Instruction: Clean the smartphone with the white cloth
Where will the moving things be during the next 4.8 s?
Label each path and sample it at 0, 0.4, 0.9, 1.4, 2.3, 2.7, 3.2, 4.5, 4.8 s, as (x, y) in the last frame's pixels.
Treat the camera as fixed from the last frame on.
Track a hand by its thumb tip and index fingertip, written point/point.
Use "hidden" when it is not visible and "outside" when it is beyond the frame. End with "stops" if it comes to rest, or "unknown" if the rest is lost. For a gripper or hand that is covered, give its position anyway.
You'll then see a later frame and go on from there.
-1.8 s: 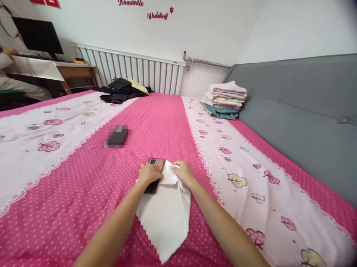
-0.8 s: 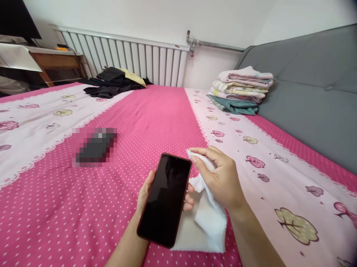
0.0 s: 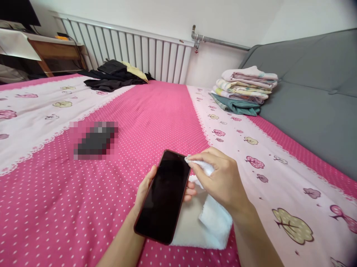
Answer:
smartphone in brown case: (163, 197) (164, 199) (166, 207) (166, 209) (166, 208) (166, 208) (166, 202) (163, 195) (151, 182)
white cleaning cloth: (205, 217) (205, 222) (206, 225) (207, 227) (207, 222) (204, 225) (202, 211) (203, 195) (188, 223)
left hand: (157, 165)/(188, 178) (163, 167)/(186, 178) (169, 170)/(196, 197) (172, 170)/(197, 202) (169, 169)/(198, 196) (171, 172)/(193, 195) (169, 174)/(174, 180) (160, 167)/(179, 173) (142, 160)/(168, 163)
right hand: (193, 162)/(187, 162) (189, 168)/(184, 168) (187, 168)/(181, 168) (185, 173)/(178, 174) (197, 160)/(191, 157) (182, 170)/(176, 169) (163, 201)/(157, 201) (155, 223)/(149, 224) (170, 214)/(161, 216)

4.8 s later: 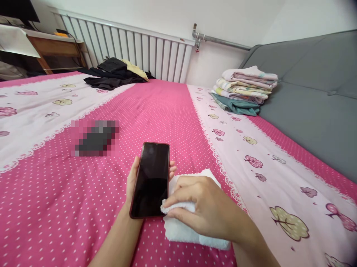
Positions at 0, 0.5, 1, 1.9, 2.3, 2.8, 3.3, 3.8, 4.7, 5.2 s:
smartphone in brown case: (151, 179) (150, 180) (154, 181) (164, 189) (167, 189) (175, 183) (176, 184) (175, 177) (172, 171) (174, 174)
white cleaning cloth: (189, 219) (188, 223) (188, 223) (199, 214) (197, 213) (201, 215) (202, 216) (199, 215) (193, 212) (194, 209)
left hand: (142, 158)/(168, 162) (139, 158)/(168, 160) (144, 160)/(171, 162) (156, 163)/(181, 167) (161, 174)/(182, 175) (173, 206)/(180, 168) (174, 208)/(182, 169) (177, 190)/(176, 157) (175, 187)/(179, 163) (175, 193)/(180, 163)
right hand: (170, 210)/(162, 212) (165, 196)/(160, 197) (169, 188)/(164, 188) (190, 161)/(185, 159) (191, 159)/(186, 157) (193, 178)/(184, 177) (192, 182)/(182, 182) (192, 172)/(180, 168) (175, 167)/(169, 164) (189, 154)/(185, 150)

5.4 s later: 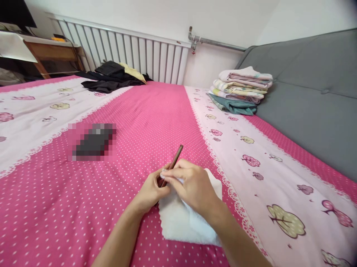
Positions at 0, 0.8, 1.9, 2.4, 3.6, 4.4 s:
smartphone in brown case: (170, 170) (171, 179) (151, 179) (151, 179) (152, 177) (138, 161)
white cleaning cloth: (189, 215) (194, 207) (190, 213) (190, 214) (193, 212) (196, 206)
left hand: (171, 190)/(178, 170) (169, 201)/(181, 179) (143, 180)/(166, 172) (140, 180)/(165, 168) (144, 178)/(168, 160) (153, 161)/(138, 154)
right hand: (167, 176)/(161, 175) (194, 150)/(189, 145) (173, 172)/(168, 173) (172, 177)/(164, 179) (175, 175)/(171, 173) (192, 154)/(188, 152)

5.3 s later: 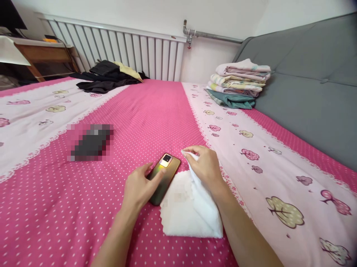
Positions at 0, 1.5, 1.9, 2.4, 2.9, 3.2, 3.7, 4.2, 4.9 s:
smartphone in brown case: (163, 178) (163, 189) (163, 189) (163, 190) (163, 189) (167, 186) (169, 168) (172, 168) (173, 168)
left hand: (164, 169)/(153, 165) (148, 173)/(148, 179) (149, 173)/(149, 178) (158, 179)/(159, 180) (164, 176)/(160, 176) (171, 182)/(165, 172) (167, 172)/(161, 159) (173, 174)/(168, 162) (173, 175)/(166, 165)
right hand: (185, 153)/(183, 151) (166, 172)/(163, 173) (167, 175)/(162, 175) (163, 174)/(158, 176) (175, 164)/(171, 164) (181, 159)/(177, 156) (198, 143)/(193, 138) (191, 151)/(181, 147) (192, 151)/(182, 147)

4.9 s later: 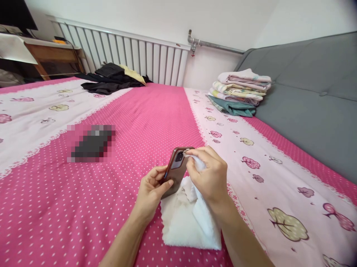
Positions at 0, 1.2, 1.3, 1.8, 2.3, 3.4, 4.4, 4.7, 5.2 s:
right hand: (195, 157)/(186, 153) (190, 158)/(184, 157) (190, 158)/(186, 157) (192, 157)/(186, 156) (196, 157)/(193, 156) (184, 167)/(178, 167) (195, 158)/(189, 157) (186, 162)/(180, 162) (173, 170)/(167, 169)

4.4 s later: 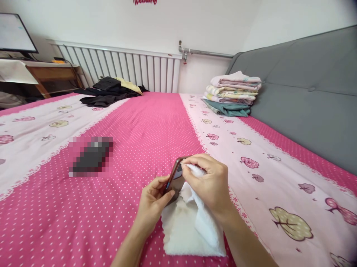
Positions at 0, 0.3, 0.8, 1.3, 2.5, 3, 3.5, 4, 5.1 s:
left hand: (176, 190)/(171, 179) (174, 190)/(169, 178) (170, 188)/(164, 177) (171, 187)/(164, 175) (171, 189)/(165, 177) (172, 188)/(166, 176) (170, 189)/(164, 177) (171, 190)/(166, 178) (173, 189)/(167, 177)
right hand: (190, 165)/(183, 164) (182, 169)/(176, 170) (171, 177)/(165, 177) (179, 171)/(173, 171) (180, 170)/(174, 170) (182, 167)/(176, 167) (178, 171)/(172, 171) (182, 165)/(177, 165) (189, 162)/(183, 161)

